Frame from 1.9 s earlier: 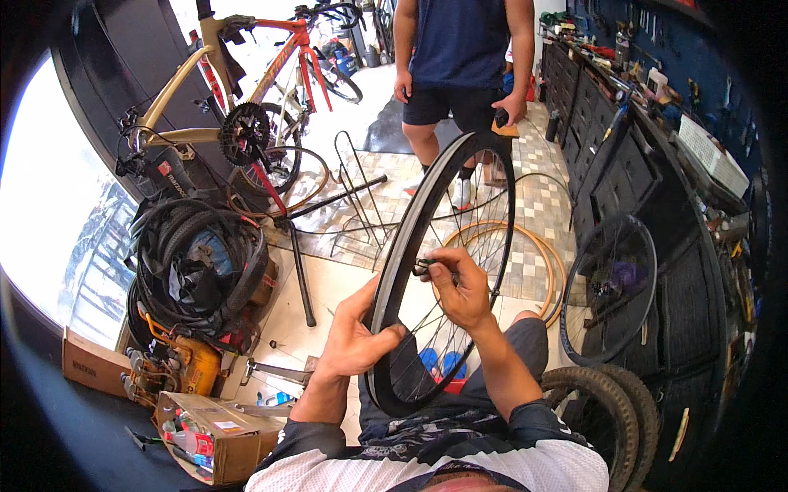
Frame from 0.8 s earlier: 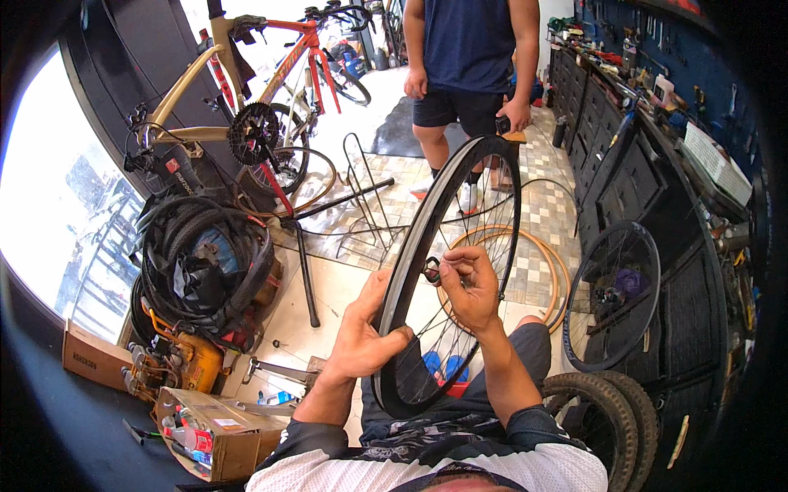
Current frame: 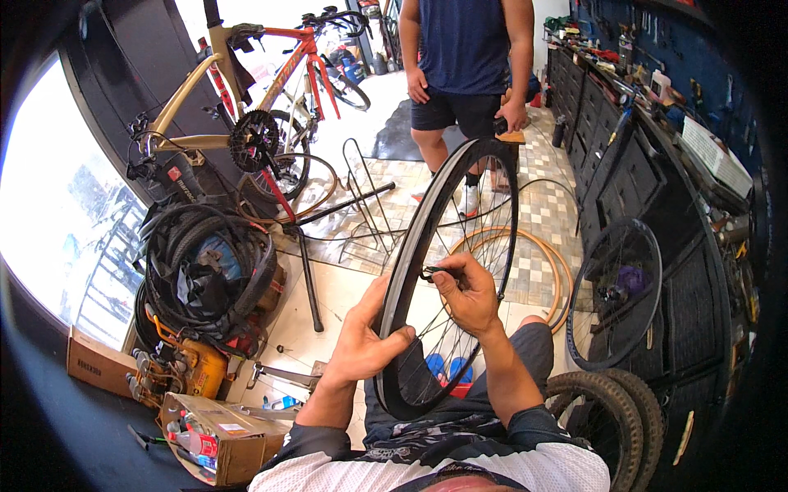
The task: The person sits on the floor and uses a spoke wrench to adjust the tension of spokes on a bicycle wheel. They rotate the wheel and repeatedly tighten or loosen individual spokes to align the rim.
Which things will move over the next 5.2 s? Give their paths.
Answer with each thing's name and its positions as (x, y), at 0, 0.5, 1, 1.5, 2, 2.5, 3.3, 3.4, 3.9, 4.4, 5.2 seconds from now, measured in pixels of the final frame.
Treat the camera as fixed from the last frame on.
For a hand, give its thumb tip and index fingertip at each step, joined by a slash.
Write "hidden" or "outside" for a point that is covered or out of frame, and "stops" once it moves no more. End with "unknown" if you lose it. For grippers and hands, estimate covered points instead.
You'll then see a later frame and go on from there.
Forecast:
black deep-rim bicycle wheel: (447, 278) (446, 280) (459, 277) (450, 276) (447, 274) (434, 267) (413, 277) (405, 279) (410, 285) (404, 285) (394, 282)
small green-handled spoke wrench: (435, 273) (455, 227) (472, 214) (446, 250) (477, 254) (452, 241) (425, 248) (425, 249) (427, 253) (422, 260) (410, 267)
left hand: (410, 333)/(406, 278) (418, 354)/(412, 291) (415, 352)/(426, 278) (398, 323)/(412, 247) (387, 316)/(401, 241) (368, 235)/(397, 175) (383, 95)/(380, 97) (378, 85)/(393, 89) (398, 107)/(391, 115) (380, 126)/(389, 128) (362, 165)/(360, 148)
right hand: (430, 277)/(437, 271) (443, 228)/(450, 230) (475, 214)/(472, 214) (449, 261)/(454, 253) (474, 239)/(477, 256) (430, 235)/(427, 222) (408, 235)/(400, 251) (407, 235)/(400, 251) (407, 238)/(404, 256) (399, 244)/(395, 262) (385, 255)/(382, 268)

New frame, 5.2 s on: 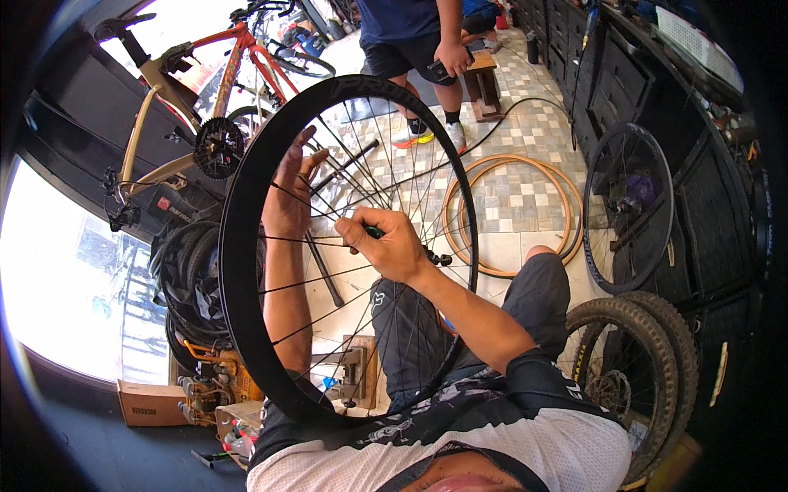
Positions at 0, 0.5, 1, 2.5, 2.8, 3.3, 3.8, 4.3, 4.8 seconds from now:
black deep-rim bicycle wheel: (356, 251) (349, 250) (350, 251) (350, 252) (349, 254) (343, 256) (329, 264) (328, 268) (336, 265)
small green-handled spoke wrench: (371, 230) (372, 231) (372, 231) (382, 224) (380, 225) (384, 192) (411, 186) (377, 162) (333, 155)
left hand: (288, 145)/(286, 127) (297, 134)/(279, 102) (294, 134)/(281, 104) (275, 192)/(292, 169) (275, 193)/(292, 172) (277, 199)/(295, 176) (228, 242)/(268, 194) (243, 278)/(296, 194) (269, 277)/(296, 188)
right hand: (338, 226)/(344, 239) (338, 229)/(349, 246) (338, 227)/(345, 243) (348, 217)/(352, 236) (347, 217)/(350, 235) (357, 191)/(369, 184) (394, 176)/(385, 179) (352, 169)/(352, 160) (327, 174)/(321, 143)

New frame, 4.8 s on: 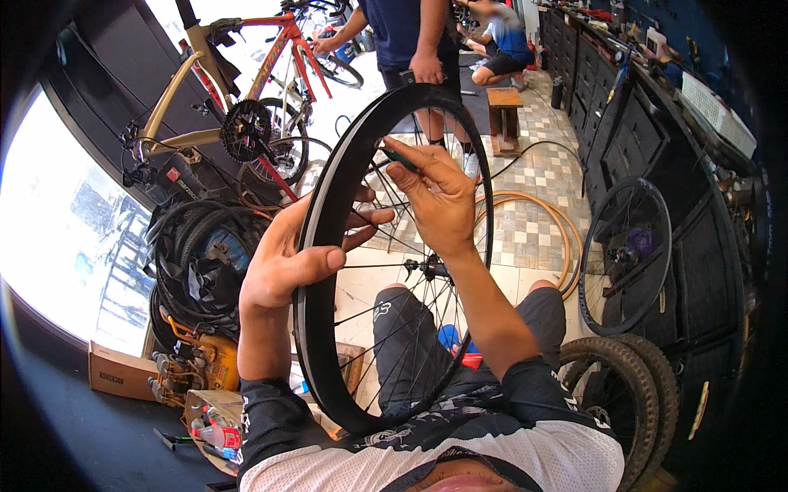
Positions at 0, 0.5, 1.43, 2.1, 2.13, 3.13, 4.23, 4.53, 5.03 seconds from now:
small green-handled spoke wrench: (398, 157) (393, 178) (392, 180) (388, 194) (387, 196) (393, 187) (402, 191) (402, 175) (369, 254)
left hand: (336, 256)/(361, 180) (338, 260)/(359, 177) (328, 280)/(352, 188) (334, 287)/(357, 191) (337, 287)/(360, 192) (335, 283)/(359, 186) (329, 281)/(354, 196) (332, 277)/(355, 191) (335, 261)/(357, 184)
right hand: (389, 174)/(388, 144) (383, 191)/(379, 173) (396, 190)/(375, 196) (393, 187)/(378, 177) (392, 188)/(380, 176) (393, 195)/(409, 174) (407, 184)/(410, 181) (401, 188)/(407, 175) (380, 271)/(378, 245)

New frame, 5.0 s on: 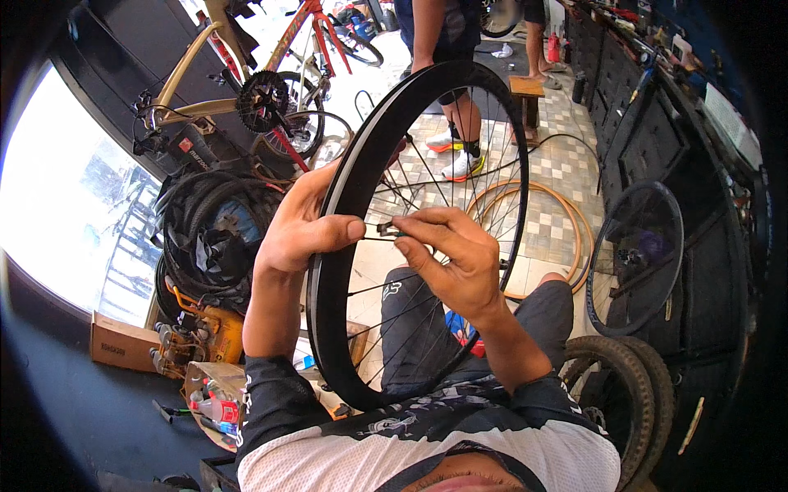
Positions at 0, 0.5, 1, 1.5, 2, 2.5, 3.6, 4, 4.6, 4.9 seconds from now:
black deep-rim bicycle wheel: (420, 235) (416, 234) (416, 235) (418, 238) (434, 240) (450, 233) (438, 227) (437, 226) (444, 228) (446, 227)
small green-handled spoke wrench: (388, 229) (374, 230) (387, 236) (396, 237) (435, 223) (466, 158) (410, 207) (416, 207) (391, 234) (390, 228)
left hand: (354, 233)/(379, 156) (355, 228)/(382, 155) (365, 225)/(395, 148) (376, 222)/(403, 150) (370, 283)/(381, 185) (408, 328)/(410, 259) (384, 296)/(387, 217) (392, 294)/(389, 222) (363, 292)/(366, 221) (363, 292)/(362, 224)
right hand: (398, 247)/(398, 220) (379, 245)/(378, 223) (376, 257)/(398, 209) (385, 262)/(400, 212) (410, 223)/(415, 220) (449, 155)/(445, 161) (413, 211)/(412, 199) (413, 217)/(416, 204) (396, 256)/(391, 228) (401, 234)/(394, 225)

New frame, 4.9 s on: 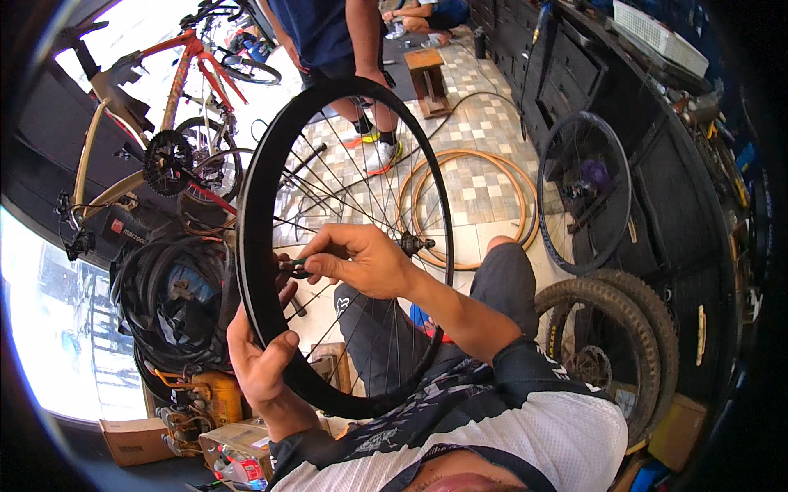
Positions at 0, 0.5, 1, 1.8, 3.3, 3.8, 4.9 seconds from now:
black deep-rim bicycle wheel: (350, 247) (358, 243) (357, 244) (326, 260) (339, 261) stops
small green-handled spoke wrench: (297, 267) (300, 268) (292, 275) (322, 265) (336, 258) stops
left hand: (290, 340)/(269, 272) (291, 337)/(265, 272) (291, 341)/(263, 273) (316, 340)/(297, 275) (322, 329)/(306, 270) (317, 331)/(304, 270) (318, 334)/(303, 278)
right hand: (308, 270)/(300, 262) (309, 275)/(308, 260) (292, 268)/(295, 261) (321, 282)/(318, 251) (340, 252)/(341, 241) (335, 271)/(341, 229) (331, 284)/(331, 241)

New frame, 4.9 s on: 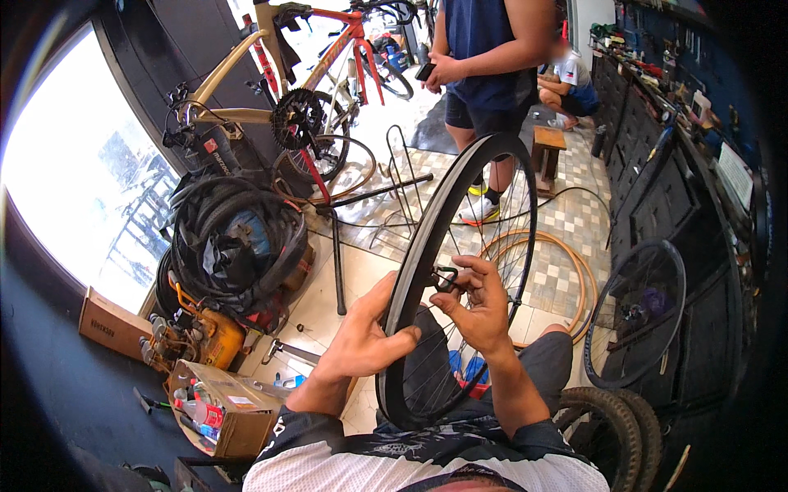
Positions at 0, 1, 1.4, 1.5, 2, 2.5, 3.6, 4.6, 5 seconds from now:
small green-handled spoke wrench: (446, 279) (453, 279) (460, 273) (464, 270) (510, 268) (510, 284) (499, 290) (497, 287) (503, 284)
left hand: (414, 334)/(422, 281) (422, 338)/(430, 274) (429, 334)/(432, 274) (426, 333)/(432, 275) (453, 310)/(454, 284) (454, 208)/(485, 222) (460, 223)/(463, 207) (450, 220)/(459, 211) (440, 292)/(440, 271)
right hand: (435, 298)/(451, 262) (447, 284)/(450, 273) (460, 281)/(460, 259) (479, 274)/(475, 251) (521, 266)/(513, 259) (495, 271)/(498, 270) (480, 279)/(491, 287) (479, 276)/(488, 285) (485, 274)/(494, 283)

